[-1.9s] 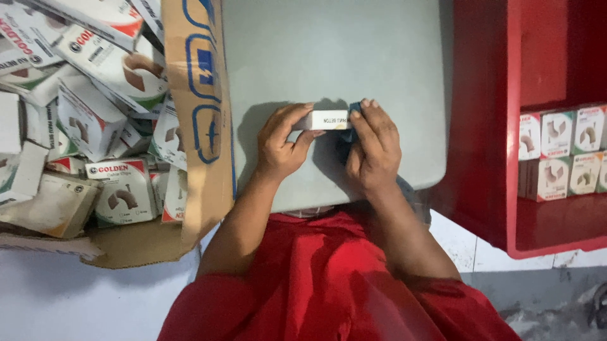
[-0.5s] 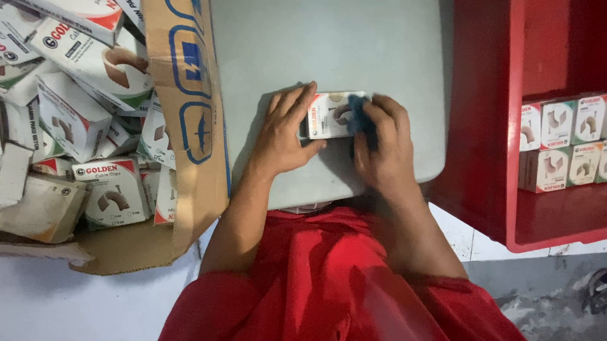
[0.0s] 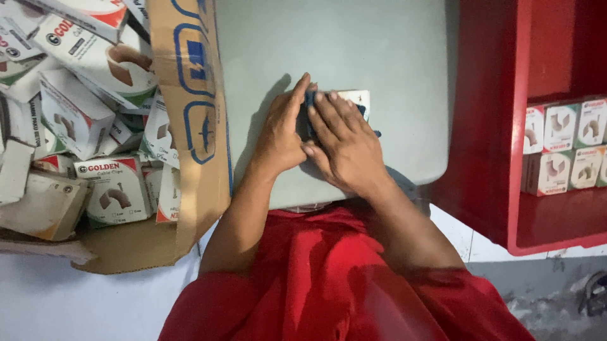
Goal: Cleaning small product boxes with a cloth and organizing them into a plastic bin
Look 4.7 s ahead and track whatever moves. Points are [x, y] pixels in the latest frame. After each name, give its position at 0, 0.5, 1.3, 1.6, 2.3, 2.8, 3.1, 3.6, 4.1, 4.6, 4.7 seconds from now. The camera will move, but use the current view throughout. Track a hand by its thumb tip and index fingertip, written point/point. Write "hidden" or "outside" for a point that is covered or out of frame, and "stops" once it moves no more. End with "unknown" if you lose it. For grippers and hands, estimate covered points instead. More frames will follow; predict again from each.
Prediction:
white cable clip box with round stain: [349, 106] [350, 104] [342, 107] [337, 111] [345, 104] stops
dark blue cloth: [311, 112] [320, 117] [324, 124] [348, 101] [316, 115] [331, 105] [352, 110] [350, 113] [348, 115] [328, 126] [347, 122]
left hand: [314, 142]/[305, 76] [313, 142]/[316, 88] [317, 140]/[317, 85] [326, 139]/[319, 84] [317, 140]/[319, 85] [323, 138]/[321, 83] stops
right hand: [304, 146]/[309, 107] [298, 145]/[313, 98] [316, 164]/[320, 130] [341, 128]/[345, 102] [317, 134]/[312, 120] [333, 126]/[329, 113] [355, 125]/[352, 114] [354, 132]/[352, 119] [349, 138]/[346, 121] [328, 149]/[328, 133] [344, 140]/[347, 128]

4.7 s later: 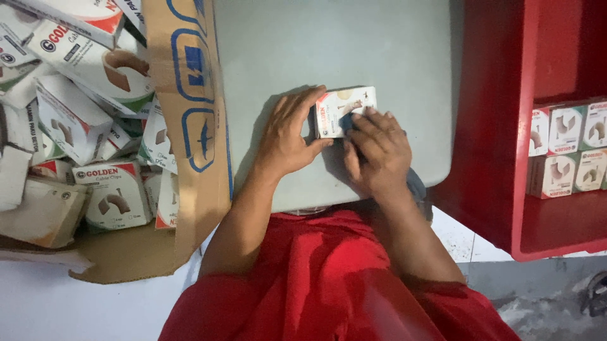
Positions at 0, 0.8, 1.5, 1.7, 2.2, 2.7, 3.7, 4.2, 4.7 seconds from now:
white cable clip box with round stain: [344, 111] [323, 109] [342, 120] [356, 122] [450, 130] [523, 166] [492, 182] [484, 175] [484, 174]
dark blue cloth: [349, 123] [360, 105] [383, 168] stops
left hand: [328, 140]/[324, 87] [315, 141]/[288, 92] [336, 163]/[293, 112] [356, 165]/[325, 112] [507, 167]/[522, 101] outside [574, 188]/[567, 172] [560, 186]/[553, 174] [567, 180]/[572, 165]
right hand: [346, 144]/[349, 132] [365, 111]/[364, 98] [366, 159]/[386, 114] [388, 162]/[417, 118] [522, 177]/[588, 146] outside [559, 202]/[562, 197] [543, 193]/[542, 191] [544, 187]/[540, 188]

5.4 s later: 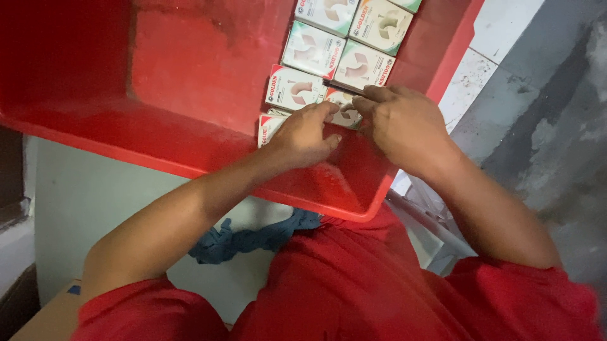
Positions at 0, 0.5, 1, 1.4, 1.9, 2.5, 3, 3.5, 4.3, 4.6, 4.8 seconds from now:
left hand: [337, 137]/[337, 109] [344, 144]/[343, 119] [287, 179]/[284, 155] [192, 313]/[176, 301] outside outside outside outside outside outside outside
right hand: [364, 123]/[358, 112] [363, 146]/[358, 123] [319, 172]/[303, 154] [203, 286]/[183, 284] outside outside outside outside outside outside outside

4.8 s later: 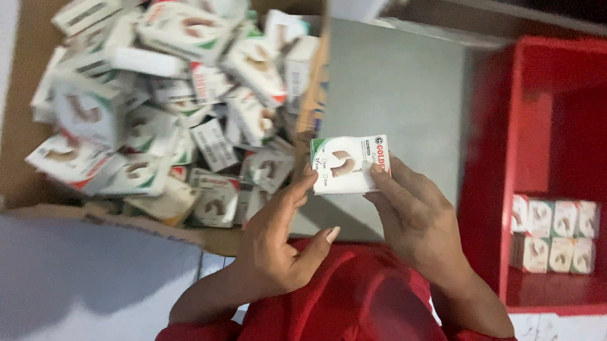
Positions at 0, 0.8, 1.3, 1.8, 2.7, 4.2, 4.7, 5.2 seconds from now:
dark blue cloth: [391, 176] [391, 176] [437, 181] [390, 183] [366, 168] [373, 179] [377, 181] [379, 177]
white Golden cable clip box: [350, 165] [389, 187] [373, 180] [371, 182] [381, 177] [381, 174] [382, 176] [366, 182]
left hand: [331, 233]/[313, 175] [390, 211]/[391, 164] [377, 212]/[378, 160] [377, 207]/[382, 164] [359, 198]/[365, 158] [365, 199]/[369, 168] stops
right hand: [371, 196]/[375, 172] [419, 214]/[433, 187] [441, 195]/[452, 188] [392, 193]/[397, 187] [366, 195]/[363, 179] [376, 203]/[371, 184] [375, 202]/[368, 187] [376, 180]/[377, 171]

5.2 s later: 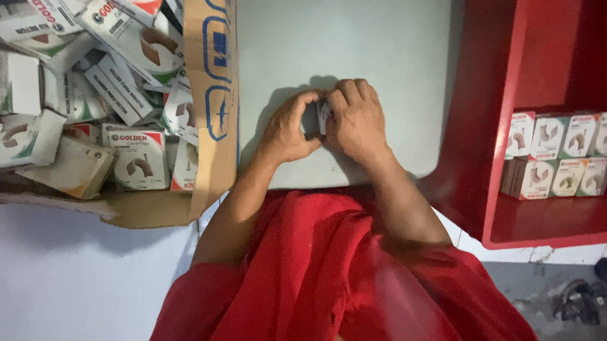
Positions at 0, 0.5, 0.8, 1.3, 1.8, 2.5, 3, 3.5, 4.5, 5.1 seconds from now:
dark blue cloth: [337, 108] [340, 103] [320, 106] [310, 113] [314, 112] [320, 112] [319, 108] [322, 113] [344, 110] [347, 109]
white Golden cable clip box: [329, 116] [335, 111] [348, 107] [344, 104] [327, 112] [347, 102] [350, 102] [346, 104] [337, 108] [334, 116]
left hand: [319, 137]/[317, 96] [320, 134]/[320, 96] [317, 136]/[321, 91] [315, 132]/[315, 81] [316, 137]/[318, 86] [317, 132]/[318, 83] [314, 135]/[317, 84] [316, 136]/[317, 85] [322, 135]/[321, 87] [325, 139]/[325, 90]
right hand: [332, 112]/[331, 100] [342, 110]/[346, 84] [318, 141]/[311, 118] [319, 130]/[311, 112] [331, 115]/[328, 95] [310, 134]/[307, 109] [301, 146]/[309, 106] [306, 150]/[310, 111] [327, 129]/[336, 106] [331, 128]/[343, 102]

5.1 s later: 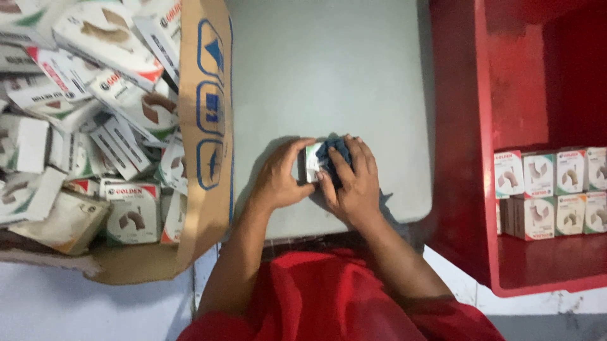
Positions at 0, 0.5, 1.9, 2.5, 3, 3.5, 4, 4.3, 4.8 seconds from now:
dark blue cloth: [333, 154] [320, 155] [309, 164] [327, 158] [324, 158] [331, 165] [322, 170] [303, 172] [333, 154]
white Golden cable clip box: [322, 162] [327, 160] [338, 157] [330, 161] [327, 161] [330, 160] [331, 158] [335, 157] [319, 170]
left hand: [315, 185]/[312, 139] [315, 183]/[313, 139] [316, 190]/[312, 142] [318, 186]/[312, 141] [316, 186]/[313, 142] [316, 186]/[311, 142] [316, 186]/[310, 137] [314, 190]/[306, 138] [318, 180]/[314, 154]
right hand: [319, 173]/[329, 149] [323, 172]/[325, 145] [306, 188]/[307, 155] [330, 177]/[336, 152] [330, 174]/[334, 151] [337, 173]/[342, 156] [328, 184]/[324, 161] [304, 194]/[298, 168] [328, 168]/[328, 145]

